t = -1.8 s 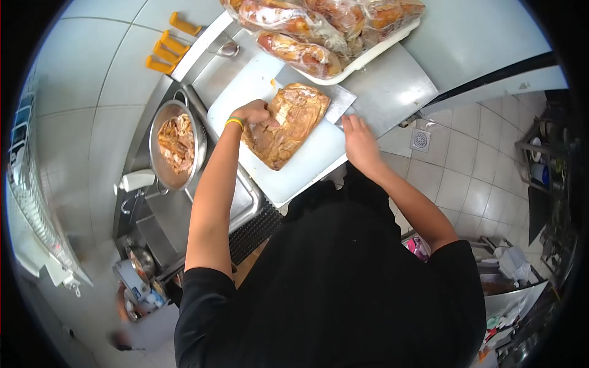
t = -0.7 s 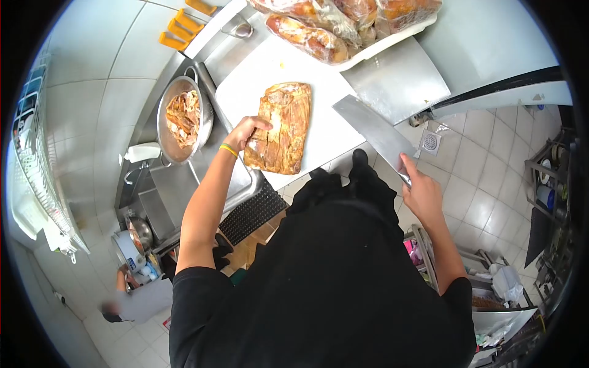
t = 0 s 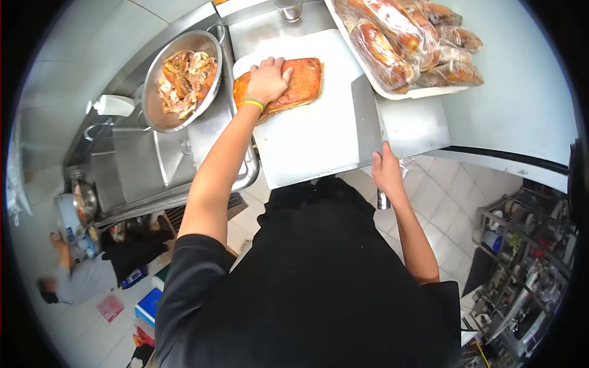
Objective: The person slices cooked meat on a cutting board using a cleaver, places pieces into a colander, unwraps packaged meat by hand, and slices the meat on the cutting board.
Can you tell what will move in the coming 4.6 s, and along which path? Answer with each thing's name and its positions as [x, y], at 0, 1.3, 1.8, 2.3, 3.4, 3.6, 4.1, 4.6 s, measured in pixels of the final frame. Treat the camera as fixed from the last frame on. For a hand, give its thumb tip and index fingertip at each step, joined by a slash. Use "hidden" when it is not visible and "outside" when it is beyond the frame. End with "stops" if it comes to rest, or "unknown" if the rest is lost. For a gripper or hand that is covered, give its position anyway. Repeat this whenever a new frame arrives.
steel cleaver: [369, 127] [335, 91] [355, 71] [327, 105] [302, 87] [319, 102] [310, 93] [330, 71]
large slab of cooked meat: [280, 86] [286, 110] [287, 110] [285, 114] [294, 118] [294, 119] [298, 119] [291, 119]
left hand: [288, 69]/[282, 59] [302, 91]/[300, 80] [279, 88]/[275, 83] [265, 139]/[267, 149] [282, 87]/[276, 78] [284, 88]/[278, 77] [285, 88]/[281, 79] [272, 90]/[281, 80]
right hand: [370, 153]/[376, 146] [342, 122]/[347, 115] [376, 103]/[379, 91] [344, 134]/[348, 124] [330, 107]/[326, 95] [341, 129]/[341, 115] [333, 121]/[334, 109] [351, 99]/[350, 82]

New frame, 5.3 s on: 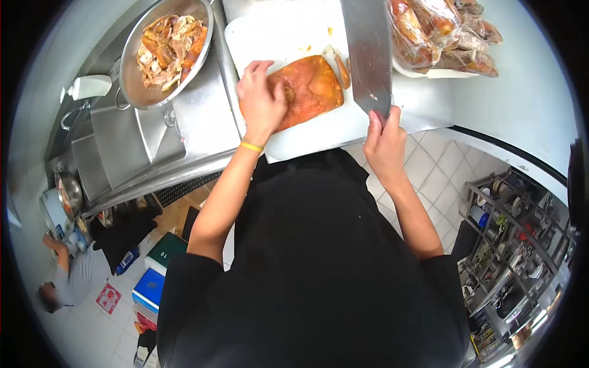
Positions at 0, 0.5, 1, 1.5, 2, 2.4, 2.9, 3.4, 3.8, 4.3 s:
steel cleaver: [369, 63] [371, 60] [339, 84] [331, 73] [361, 40] [403, 133] [405, 160] [350, 103] [302, 85] [304, 81]
thin meat trimmings: [341, 71] [341, 71] [341, 71] [341, 71] [341, 71] [367, 73] [325, 49] [135, 41] stops
left hand: [278, 83]/[272, 64] [291, 83]/[286, 66] [313, 73]/[307, 56] [314, 70]/[308, 54] [239, 103]/[233, 86] [342, 78]/[369, 66] [331, 63]/[341, 42] [239, 92]/[230, 68] [265, 90]/[262, 76] [266, 127]/[273, 104]
right hand: [367, 116]/[374, 114] [360, 110]/[367, 106] [357, 126]/[361, 118] [349, 102]/[355, 90] [372, 72]/[376, 61] [406, 171]/[409, 168] [404, 191]/[406, 188] [366, 148]/[371, 139] [322, 127]/[328, 117] [323, 132]/[327, 120]

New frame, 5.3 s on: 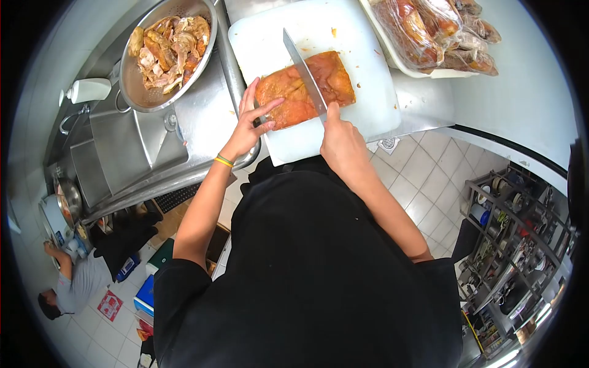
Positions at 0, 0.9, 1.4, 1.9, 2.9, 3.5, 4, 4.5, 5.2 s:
left hand: [274, 125]/[281, 101] [276, 127]/[286, 99] [283, 128]/[294, 96] [286, 127]/[300, 94] [287, 127]/[300, 94] [275, 132]/[277, 103] [275, 132]/[278, 104] [278, 131]/[279, 105] [279, 130]/[279, 107]

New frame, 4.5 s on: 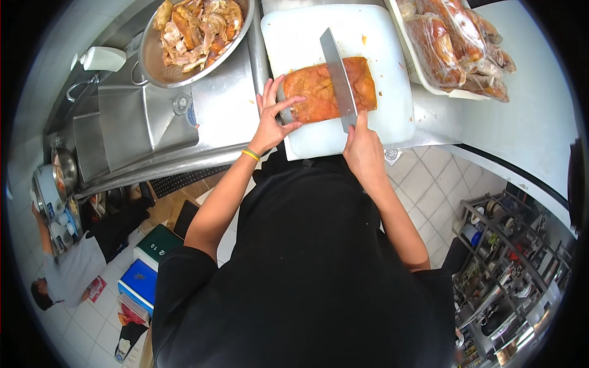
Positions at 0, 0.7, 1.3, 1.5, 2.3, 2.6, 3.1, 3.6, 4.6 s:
steel cleaver: [341, 83] [340, 82] [340, 79] [341, 80] [401, 149] [391, 141] [335, 82] [325, 80] [325, 81]
left hand: [299, 126]/[305, 101] [301, 125]/[305, 103] [298, 124]/[301, 99] [298, 124]/[301, 99] [291, 94]/[294, 70] [291, 96]/[290, 77] [308, 122]/[307, 100] [309, 122]/[307, 98] unknown
right hand: [350, 129]/[359, 120] [352, 131]/[359, 120] [351, 138]/[355, 127] [351, 140]/[356, 128] [409, 186]/[415, 175] [402, 178]/[405, 168] [362, 125]/[366, 116] [353, 123]/[357, 112] [352, 124]/[356, 112]

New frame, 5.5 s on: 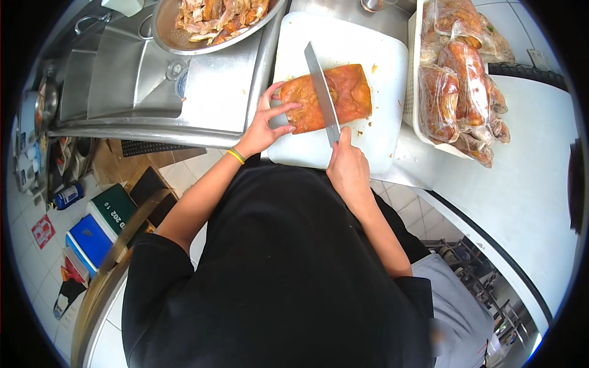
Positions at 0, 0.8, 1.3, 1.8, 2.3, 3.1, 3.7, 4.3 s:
large slab of cooked meat: [325, 98] [325, 98] [325, 98] [325, 98] [324, 94] [374, 107] stops
right hand: [338, 152]/[342, 140] [336, 148]/[343, 135] [336, 156]/[341, 138] [336, 147]/[343, 137] [342, 140]/[343, 121] [334, 150]/[340, 131] [337, 142]/[339, 131] [348, 141]/[351, 125]

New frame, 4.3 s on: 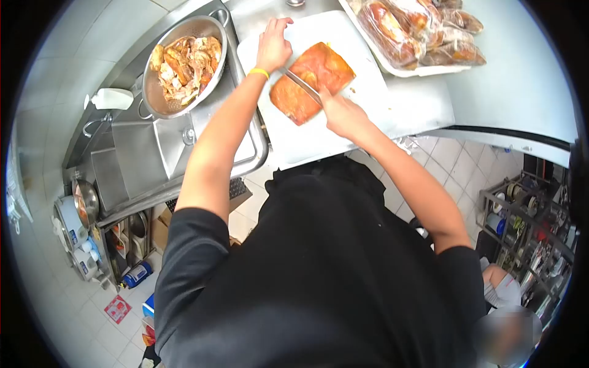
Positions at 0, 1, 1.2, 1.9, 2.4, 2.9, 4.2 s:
steel cleaver: [300, 83] [321, 98] [344, 117] [343, 107] [338, 112] [311, 100] [334, 56]
smaller block of cooked meat: hidden [312, 112] [309, 116] [257, 107] [278, 101] [289, 112] [283, 108]
left hand: [286, 46]/[292, 30] [314, 123]/[317, 101] [319, 143]/[317, 108] [269, 126]/[257, 101] [285, 115]/[276, 95] [297, 108]/[287, 94] [268, 115]/[287, 106]
right hand: [333, 113]/[328, 99] [358, 132]/[352, 118] [382, 153]/[377, 138] [373, 140]/[377, 132] [362, 137]/[365, 125] [338, 131]/[341, 120] [358, 81]/[360, 69]

